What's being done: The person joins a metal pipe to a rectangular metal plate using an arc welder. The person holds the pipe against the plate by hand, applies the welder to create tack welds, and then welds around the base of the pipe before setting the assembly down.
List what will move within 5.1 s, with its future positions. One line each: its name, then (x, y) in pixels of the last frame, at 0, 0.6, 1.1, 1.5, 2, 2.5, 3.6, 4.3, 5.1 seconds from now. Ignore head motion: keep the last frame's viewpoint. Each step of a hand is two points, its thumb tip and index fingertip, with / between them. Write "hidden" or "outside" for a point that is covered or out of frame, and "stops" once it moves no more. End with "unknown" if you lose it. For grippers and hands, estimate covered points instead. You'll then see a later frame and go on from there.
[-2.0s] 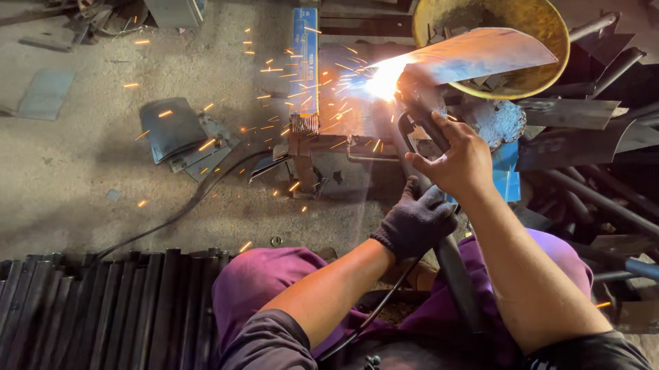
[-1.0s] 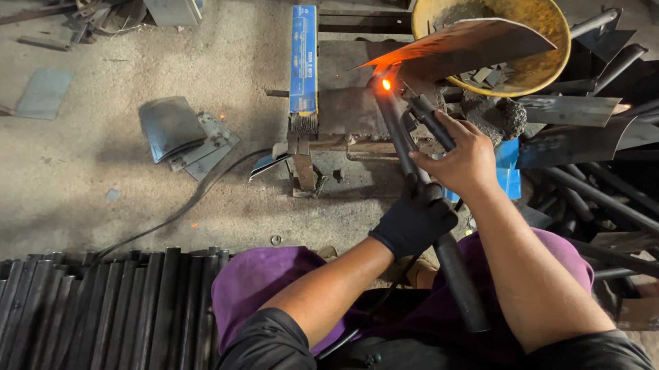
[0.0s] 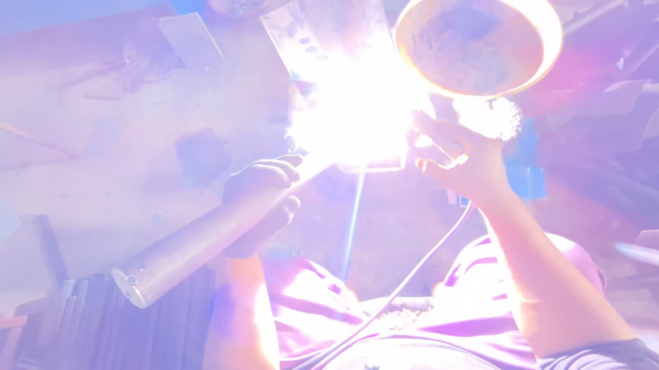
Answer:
metal pipe with welded plate: (301, 173) (314, 165) (316, 165) (317, 161) (318, 160) (314, 154) (302, 124) (296, 107) (294, 98)
black electrode holder with cable: (438, 139) (410, 143) (407, 144) (407, 146) (410, 148) (408, 143) (397, 151) (393, 154) (379, 160)
left hand: (304, 196)/(302, 175) (296, 204)/(294, 184) (299, 198)/(295, 181) (297, 194)/(292, 175) (295, 189)/(290, 169) (305, 180)/(300, 162) (305, 132)/(294, 108) (308, 112)/(299, 93) (311, 99)/(298, 85)
right hand: (416, 165)/(428, 125) (402, 173)/(415, 132) (399, 174)/(414, 133) (400, 176)/(413, 136) (400, 178)/(408, 132) (397, 173)/(415, 133) (389, 180)/(408, 140) (384, 180)/(404, 145) (366, 185)/(391, 159)

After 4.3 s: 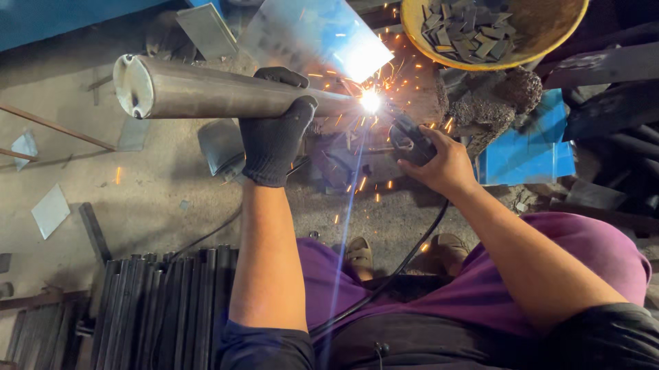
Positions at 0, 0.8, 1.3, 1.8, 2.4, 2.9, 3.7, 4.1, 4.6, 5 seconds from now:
metal pipe with welded plate: (293, 100) (291, 91) (291, 86) (288, 78) (289, 79) (288, 80) (305, 124) (341, 163) (379, 177) (378, 179)
black electrode holder with cable: (410, 137) (397, 144) (393, 147) (391, 143) (389, 144) (387, 145) (429, 106) (434, 119) (428, 117) (424, 121)
left hand: (307, 103)/(295, 85) (309, 90)/(294, 77) (311, 82)/(297, 72) (310, 79)/(297, 68) (309, 80)/(297, 67) (307, 78)/(295, 66) (327, 124)/(313, 126) (345, 202)/(344, 197) (395, 265)/(397, 263) (384, 260)/(390, 264)
right hand: (401, 165)/(422, 126) (384, 170)/(410, 142) (378, 172)/(406, 148) (375, 170)/(403, 151) (375, 170)/(400, 153) (375, 171)/(399, 151) (423, 139)/(442, 104) (430, 157)/(448, 108) (428, 154)/(440, 108) (413, 150)/(416, 113)

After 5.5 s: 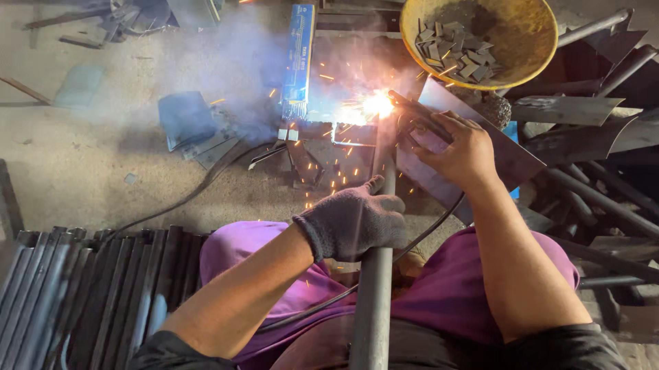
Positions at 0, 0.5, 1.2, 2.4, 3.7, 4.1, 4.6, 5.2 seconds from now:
metal pipe with welded plate: (384, 170) (386, 165) (382, 163) (379, 161) (379, 158) stops
black electrode holder with cable: (424, 120) (424, 126) (418, 124) (415, 123) (417, 124) (416, 125) (412, 123) (409, 120)
left hand: (379, 245)/(391, 246) (380, 241)/(399, 236) (378, 237)/(396, 230) (382, 220)/(394, 213) (386, 215)/(395, 207) (387, 214)/(396, 205) (387, 207)/(393, 201) (387, 211)/(396, 199)
right hand: (417, 151)/(435, 114) (417, 153)/(433, 115) (413, 153)/(430, 120) (405, 144)/(424, 116) (402, 148)/(428, 117) (402, 149)/(426, 118) (398, 148)/(425, 118) (398, 146)/(420, 119)

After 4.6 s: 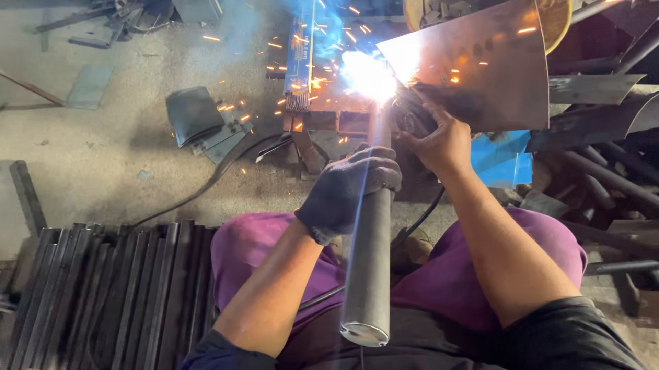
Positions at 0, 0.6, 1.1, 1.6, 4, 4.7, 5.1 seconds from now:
metal pipe with welded plate: (380, 142) (380, 141) (382, 133) (352, 114) hidden hidden hidden
black electrode holder with cable: (414, 109) (411, 107) (440, 84) (556, 105) (609, 289) (600, 290) (557, 250)
left hand: (388, 193)/(394, 187) (388, 197)/(397, 185) (391, 196)/(392, 182) (345, 129)/(340, 117) outside (392, 74)/(389, 83) (307, 102)/(302, 103)
right hand: (400, 136)/(427, 104) (400, 134)/(422, 105) (430, 115)/(455, 88) (603, 128)/(548, 112) (626, 305)/(601, 285) (588, 308)/(595, 278) (528, 253)/(571, 232)

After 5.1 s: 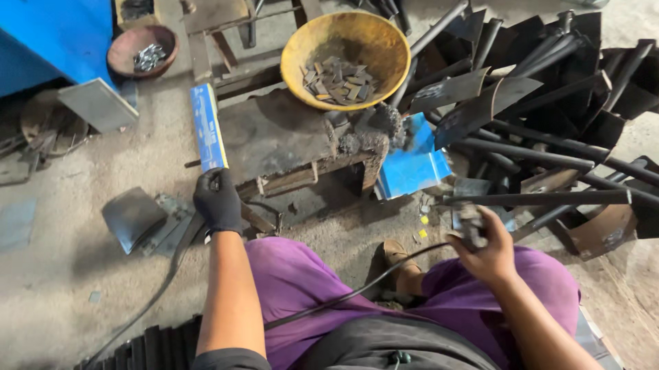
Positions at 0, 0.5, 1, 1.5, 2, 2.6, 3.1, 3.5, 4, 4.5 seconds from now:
black electrode holder with cable: (471, 226) (442, 184) (418, 183) (413, 186) (414, 185) (415, 195) (388, 222) (390, 224) (393, 221) (382, 240)
thin welding rod: hidden hidden hidden hidden hidden (111, 343) (305, 265) (307, 269) (313, 266) (301, 192)
left hand: (226, 172)/(222, 174) (230, 186)/(225, 191) (231, 186)/(228, 187) (232, 185)/(229, 189) (224, 194)/(224, 198) outside/(11, 369) (325, 254)/(322, 250) (335, 253)/(335, 244) (342, 249)/(344, 241) (266, 209)/(270, 193)
right hand: (451, 237)/(474, 207) (426, 199)/(435, 184) (405, 198)/(407, 187) (402, 201)/(406, 193) (403, 201)/(407, 193) (407, 204)/(408, 193) (380, 238)/(387, 219) (382, 239)/(386, 214) (384, 238)/(390, 212) (385, 248)/(373, 237)

